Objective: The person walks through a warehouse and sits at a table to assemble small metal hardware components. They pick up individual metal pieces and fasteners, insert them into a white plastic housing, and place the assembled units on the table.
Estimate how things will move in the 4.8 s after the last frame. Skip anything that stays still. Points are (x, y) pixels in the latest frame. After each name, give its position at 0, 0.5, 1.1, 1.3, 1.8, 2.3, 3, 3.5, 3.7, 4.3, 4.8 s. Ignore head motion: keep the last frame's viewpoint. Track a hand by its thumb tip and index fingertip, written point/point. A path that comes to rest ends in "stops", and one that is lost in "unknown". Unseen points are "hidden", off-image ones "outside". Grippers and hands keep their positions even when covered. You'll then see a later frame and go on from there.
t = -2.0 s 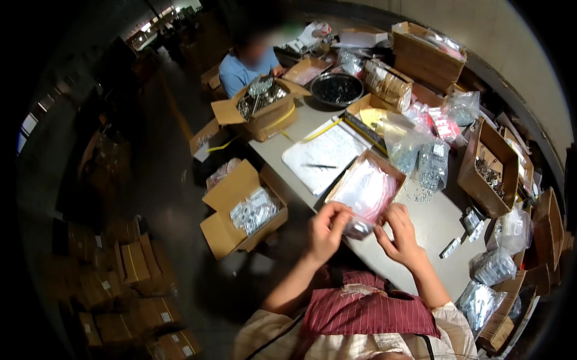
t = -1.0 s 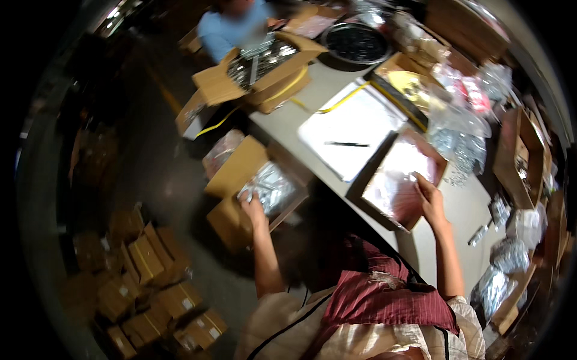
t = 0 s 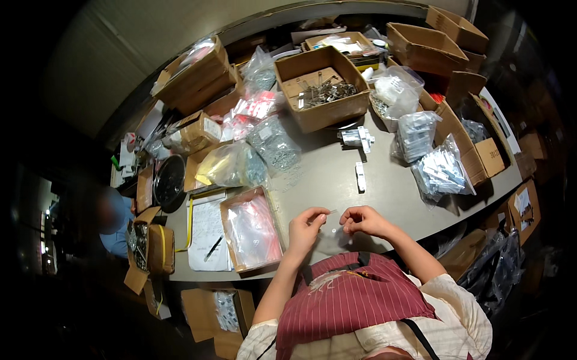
small clear zip bag: (334, 229) (323, 219) (304, 240) (305, 238) (303, 236) (316, 228) (322, 230) (325, 219) (327, 217) (286, 229) (318, 227)
left hand: (323, 216)/(326, 214) (319, 219)/(317, 220) (306, 242)/(301, 239) (308, 238)/(303, 235) (307, 238)/(303, 233) (314, 230)/(313, 231) (326, 232)/(320, 221) (330, 223)/(324, 212) (333, 222)/(326, 211) (295, 225)/(288, 216) (324, 226)/(319, 216)
right hand: (350, 228)/(343, 222) (326, 213)/(324, 199) (291, 213)/(288, 207) (298, 199)/(295, 195) (315, 202)/(305, 198) (337, 219)/(323, 214) (328, 197)/(330, 187) (336, 198)/(337, 196) (329, 205)/(326, 201) (329, 202)/(328, 196) (322, 224)/(315, 215)

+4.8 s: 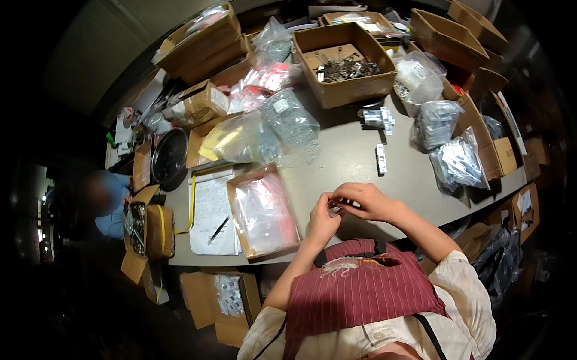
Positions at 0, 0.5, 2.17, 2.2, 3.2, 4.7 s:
small clear zip bag: (334, 210) (338, 202) (343, 227) (343, 227) (334, 221) (297, 251)
white and metal latch set: (380, 159) (358, 174) (347, 193) (346, 194) hidden (297, 257)
left hand: (342, 209)/(336, 198) (344, 207)/(344, 200) (358, 208)/(365, 205) (358, 207)/(365, 204) (344, 213)/(351, 185) (268, 241)/(273, 238)
right hand: (343, 207)/(336, 197) (361, 184)/(364, 175) (345, 187)/(342, 180) (344, 185)/(340, 179) (349, 212)/(342, 200) (309, 242)/(310, 234)

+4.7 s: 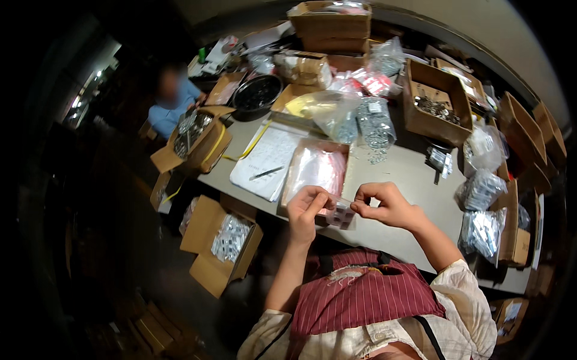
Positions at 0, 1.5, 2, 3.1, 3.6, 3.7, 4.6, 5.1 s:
small clear zip bag: hidden (338, 184) (329, 186) (378, 206) (369, 202) (369, 201) (370, 203) (367, 197)
left hand: (322, 193)/(327, 194) (330, 193)/(331, 178) (333, 195)/(322, 198) (377, 209)/(371, 202) (365, 206)/(367, 197) (370, 206)/(370, 197) (375, 206)/(374, 200) (374, 198)/(371, 192)
right hand: (356, 211)/(358, 207) (346, 174)/(341, 175) (345, 187)/(342, 165) (395, 215)/(396, 197) (382, 212)/(376, 196) (385, 184)/(388, 175) (415, 179)/(411, 179) (404, 181)/(405, 186)

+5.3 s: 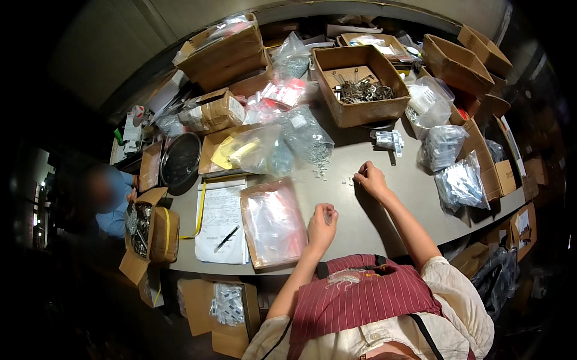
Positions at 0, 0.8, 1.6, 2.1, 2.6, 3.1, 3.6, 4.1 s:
small clear zip bag: (328, 216) (331, 216) (329, 215) (330, 216) (340, 213) (366, 207) (373, 202) (359, 209)
left hand: (336, 212)/(330, 207) (337, 212)/(334, 207) (336, 211)/(333, 206) (337, 213)/(333, 207) (348, 215)/(343, 205) (376, 210)/(372, 199) (384, 205)/(376, 196) (367, 206)/(362, 202)
right hand: (356, 175)/(363, 171) (358, 169)/(358, 174) (351, 177)/(356, 174) (350, 170)/(353, 168) (377, 173)/(371, 183) (388, 185)/(372, 188) (390, 182)/(381, 163) (381, 180)/(382, 174)

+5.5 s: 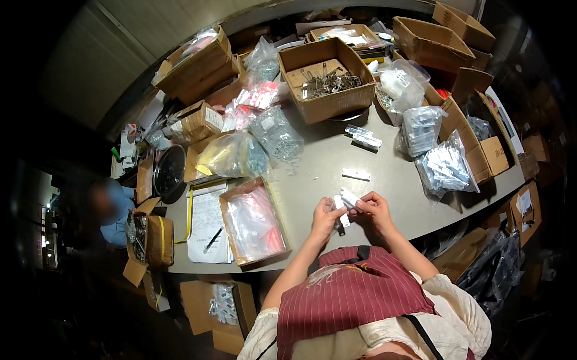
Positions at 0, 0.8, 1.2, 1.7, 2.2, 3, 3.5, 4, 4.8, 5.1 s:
small clear zip bag: (327, 208) (315, 204) (313, 205) (327, 211) (330, 240) (331, 239) (325, 239) (325, 206) (293, 232) (250, 257)
white and metal latch set: (348, 201) (340, 206) (338, 204) (346, 197) (338, 203) (333, 232) (325, 241) (325, 211) (270, 247) (252, 259)
left hand: (345, 207)/(340, 206) (331, 201)/(322, 203) (328, 203)/(322, 204) (342, 219)/(340, 209) (345, 227)/(353, 228) (345, 227)/(353, 221) (343, 226)/(352, 209) (325, 202)/(329, 188) (281, 219)/(280, 217) (228, 250)/(230, 246)
right hand: (359, 203)/(361, 203) (347, 208)/(348, 200) (342, 211)/(341, 201) (352, 205)/(348, 194) (341, 205)/(330, 190) (337, 218)/(328, 209) (338, 219)/(330, 213) (335, 195)/(337, 190) (301, 225)/(294, 215) (266, 247)/(260, 240)

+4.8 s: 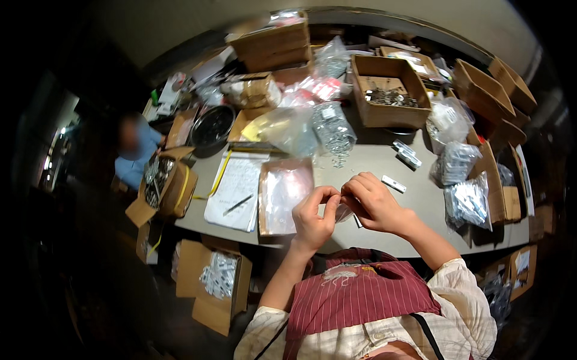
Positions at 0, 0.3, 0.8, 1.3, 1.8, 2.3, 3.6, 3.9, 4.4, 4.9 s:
small clear zip bag: (343, 211) (290, 225) (253, 255) (254, 248) (227, 263) hidden hidden hidden hidden hidden
white and metal latch set: (314, 220) (291, 227) (255, 257) (256, 250) hidden hidden hidden hidden hidden hidden
small clear zip bag: hidden hidden hidden hidden hidden hidden (350, 228) (350, 212) (344, 210) (350, 211)
left hand: (335, 196)/(334, 194) (268, 212)/(271, 209) (250, 252)/(244, 246) (249, 248)/(250, 235) (224, 267)/(225, 259) (250, 231)/(239, 223) (355, 214)/(347, 215) (353, 211)/(345, 198) (349, 213)/(345, 201) (354, 214)/(350, 203)
right hand: (350, 207)/(350, 194) (309, 219)/(308, 210) (254, 233)/(258, 235) (250, 236)/(249, 227) (314, 219)/(305, 199) (301, 191)/(298, 189) (365, 219)/(361, 201) (368, 225)/(353, 214) (351, 166)/(351, 162) (356, 176)/(361, 174)

